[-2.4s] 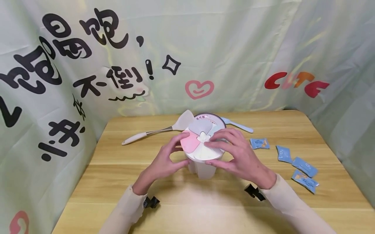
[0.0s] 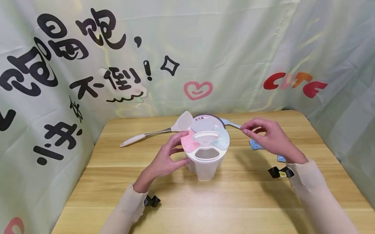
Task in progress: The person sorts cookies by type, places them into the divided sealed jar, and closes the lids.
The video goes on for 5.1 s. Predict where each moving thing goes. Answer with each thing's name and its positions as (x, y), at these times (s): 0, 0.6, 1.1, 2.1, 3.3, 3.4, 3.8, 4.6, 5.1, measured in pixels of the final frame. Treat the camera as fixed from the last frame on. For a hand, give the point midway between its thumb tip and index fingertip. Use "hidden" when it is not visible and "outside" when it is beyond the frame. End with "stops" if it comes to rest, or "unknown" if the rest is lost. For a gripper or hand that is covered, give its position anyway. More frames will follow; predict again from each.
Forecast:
blue cookie packet: (257, 145) (257, 145) (257, 145) (254, 143) (236, 132) (232, 134) (218, 141) (207, 148) (207, 151)
right hand: (246, 132) (254, 136) (256, 145) (257, 138) (251, 128) (246, 131) (232, 140) (219, 145) (218, 149)

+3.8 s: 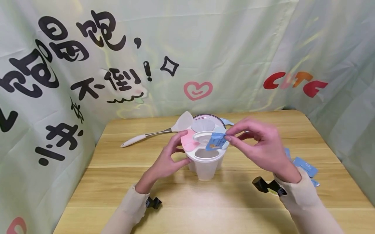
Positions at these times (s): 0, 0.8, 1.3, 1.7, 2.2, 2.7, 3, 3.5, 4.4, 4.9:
blue cookie packet: (216, 141) (206, 148) (206, 150) (205, 155) hidden hidden hidden hidden hidden hidden
right hand: (232, 140) (219, 145) (217, 149) (219, 150) (230, 147) (255, 139) (268, 136) (278, 142) (285, 149) (289, 152)

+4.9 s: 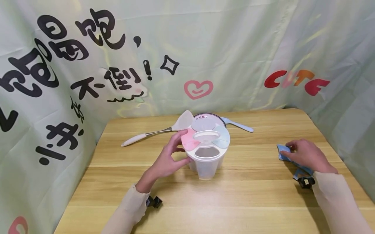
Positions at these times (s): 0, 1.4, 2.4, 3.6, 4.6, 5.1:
blue cookie packet: (284, 153) (269, 137) (247, 138) (207, 153) (204, 152) (203, 154)
right hand: (290, 151) (273, 135) (251, 140) (218, 151) stops

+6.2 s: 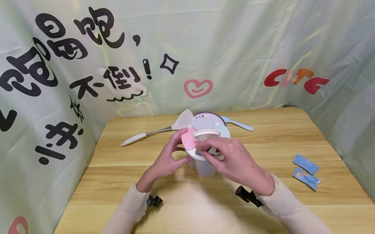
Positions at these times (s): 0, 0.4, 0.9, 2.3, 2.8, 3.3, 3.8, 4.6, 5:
blue cookie packet: (305, 164) (305, 164) (305, 164) (305, 164) (305, 164) (305, 163) (305, 162) (301, 156) (292, 145)
right hand: (202, 153) (207, 147) (211, 148) (276, 145) (302, 149) (306, 159) (309, 160) (306, 154) (296, 144)

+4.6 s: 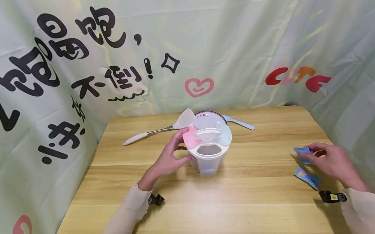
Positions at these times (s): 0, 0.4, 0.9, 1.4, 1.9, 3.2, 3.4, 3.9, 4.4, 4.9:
blue cookie packet: (304, 154) (294, 144) (274, 135) (254, 132) (232, 137) (208, 145) (208, 145) hidden hidden hidden
right hand: (308, 153) (298, 142) (280, 134) (260, 135) (238, 141) (214, 149) (214, 150) (220, 145) (226, 145) (252, 138)

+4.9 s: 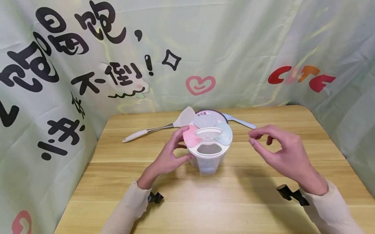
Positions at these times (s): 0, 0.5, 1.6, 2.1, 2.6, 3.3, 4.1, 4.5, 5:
blue cookie packet: (308, 179) (308, 179) (307, 176) (306, 175) (302, 173) (278, 166) (253, 146) (239, 149) (219, 151)
right hand: (253, 138) (278, 144) (307, 177) (308, 175) (303, 171) (280, 164) (261, 149) (246, 147) (227, 148)

